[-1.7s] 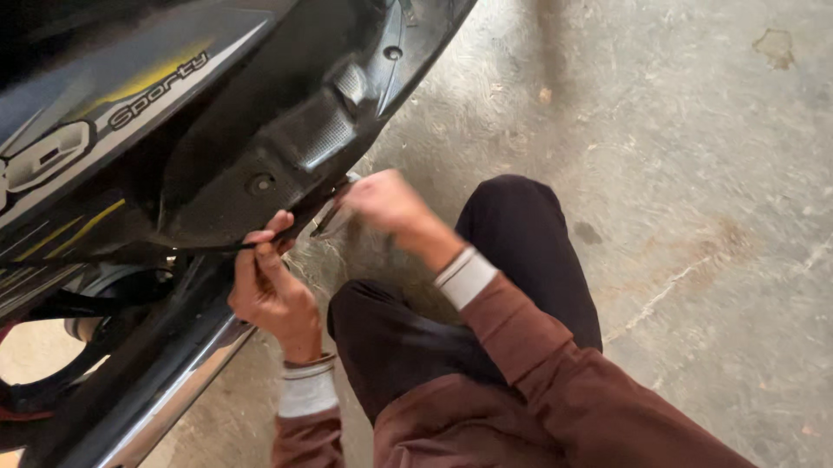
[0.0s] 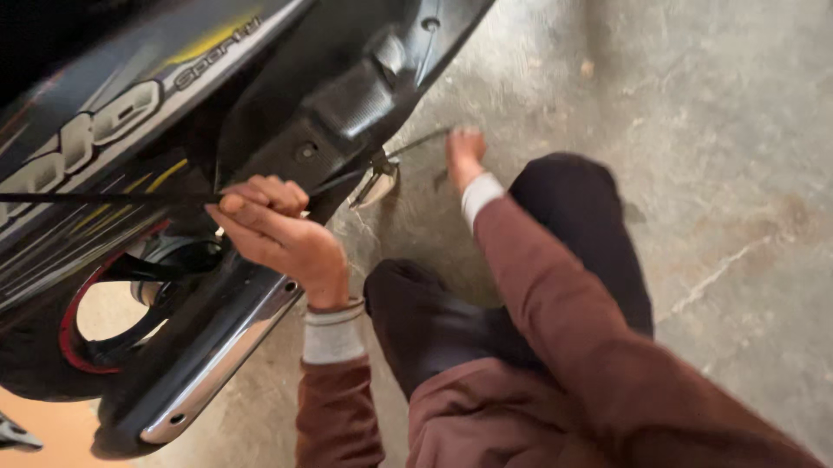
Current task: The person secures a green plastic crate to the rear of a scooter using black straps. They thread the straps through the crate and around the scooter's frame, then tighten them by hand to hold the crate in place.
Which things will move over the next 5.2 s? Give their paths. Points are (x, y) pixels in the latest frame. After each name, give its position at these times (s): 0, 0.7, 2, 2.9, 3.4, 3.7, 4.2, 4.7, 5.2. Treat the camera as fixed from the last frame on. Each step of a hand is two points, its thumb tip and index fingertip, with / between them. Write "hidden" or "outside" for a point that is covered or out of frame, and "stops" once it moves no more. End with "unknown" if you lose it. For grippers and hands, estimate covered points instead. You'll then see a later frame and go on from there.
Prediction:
black rubber strap: (221, 199) (239, 214) (237, 213) (233, 216) (242, 202) (235, 203) (259, 184) (254, 166) (252, 165)
left hand: (227, 197)/(265, 205) (253, 201)/(288, 212) (262, 199)/(292, 212) (246, 216)/(284, 220) (264, 204)/(289, 201) (248, 202)/(275, 196) (340, 236)/(339, 213) (360, 205)/(358, 188) (359, 185)/(361, 174)
right hand: (449, 126)/(450, 125) (412, 205)/(402, 175) (271, 222)/(284, 223) (389, 158)/(381, 168) (308, 225)/(319, 223) (365, 245)/(379, 247) (349, 224)/(369, 228) (369, 214)/(365, 207) (384, 148)/(389, 153)

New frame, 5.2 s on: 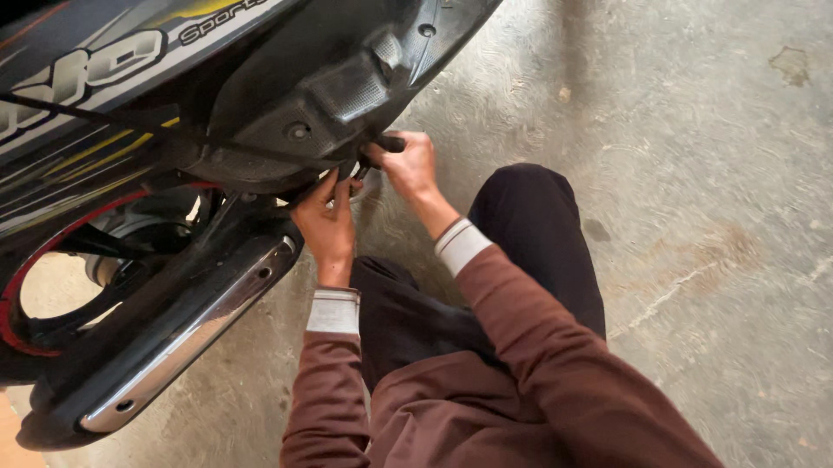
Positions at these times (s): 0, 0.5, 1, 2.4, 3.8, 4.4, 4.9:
black rubber strap: (234, 147) (237, 153) (234, 154) (248, 151) (251, 148) (235, 137) (232, 149)
left hand: (343, 178)/(345, 167) (347, 175)/(353, 174) (345, 177)/(341, 166) (371, 166)/(361, 159) (397, 209)/(409, 185) (368, 187)/(370, 179) (350, 171)/(351, 172)
right hand: (370, 146)/(374, 151) (359, 154)/(365, 148) (360, 180)/(354, 154) (396, 158)/(388, 139) (437, 234)/(440, 233) (399, 166)/(390, 164) (361, 152)/(360, 149)

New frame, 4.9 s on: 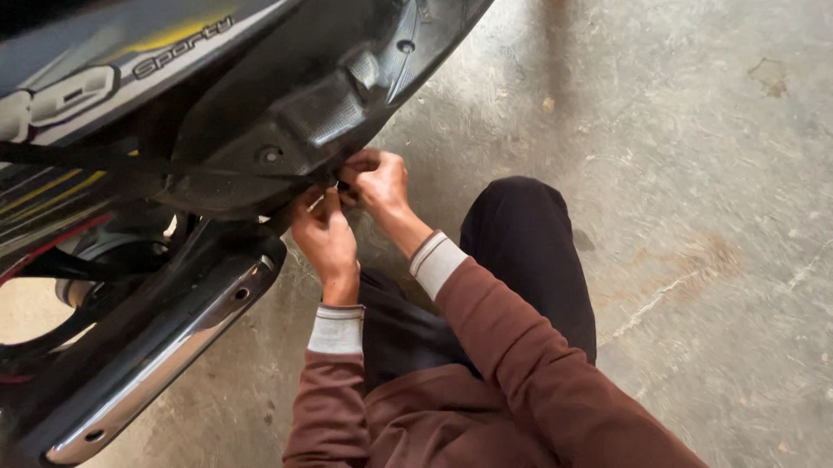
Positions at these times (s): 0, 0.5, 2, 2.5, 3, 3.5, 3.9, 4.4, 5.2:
black rubber strap: (208, 172) (209, 175) (195, 175) (190, 149) (229, 175) hidden hidden hidden hidden
left hand: (331, 190)/(332, 190) (327, 183)/(325, 179) (342, 180)/(338, 176) (361, 234)/(356, 212) (415, 385)/(382, 340) outside outside outside unknown
right hand: (343, 169)/(342, 165) (336, 195)/(326, 176) (385, 192)/(389, 195) (392, 181)/(405, 183) (512, 272)/(527, 234) outside outside outside unknown

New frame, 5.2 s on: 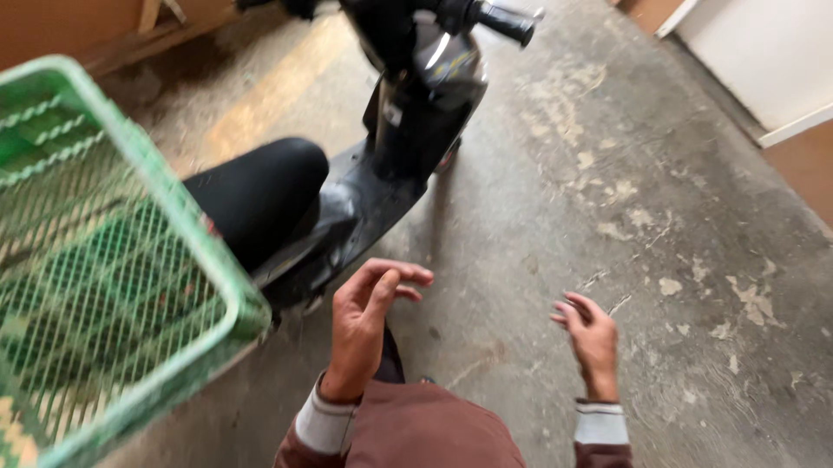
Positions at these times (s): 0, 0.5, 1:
left hand: (392, 271)/(411, 279) (324, 110)/(340, 121) (241, 104)/(268, 121)
right hand: (566, 307)/(566, 297) (446, 251)/(446, 239) (432, 172)/(434, 173)

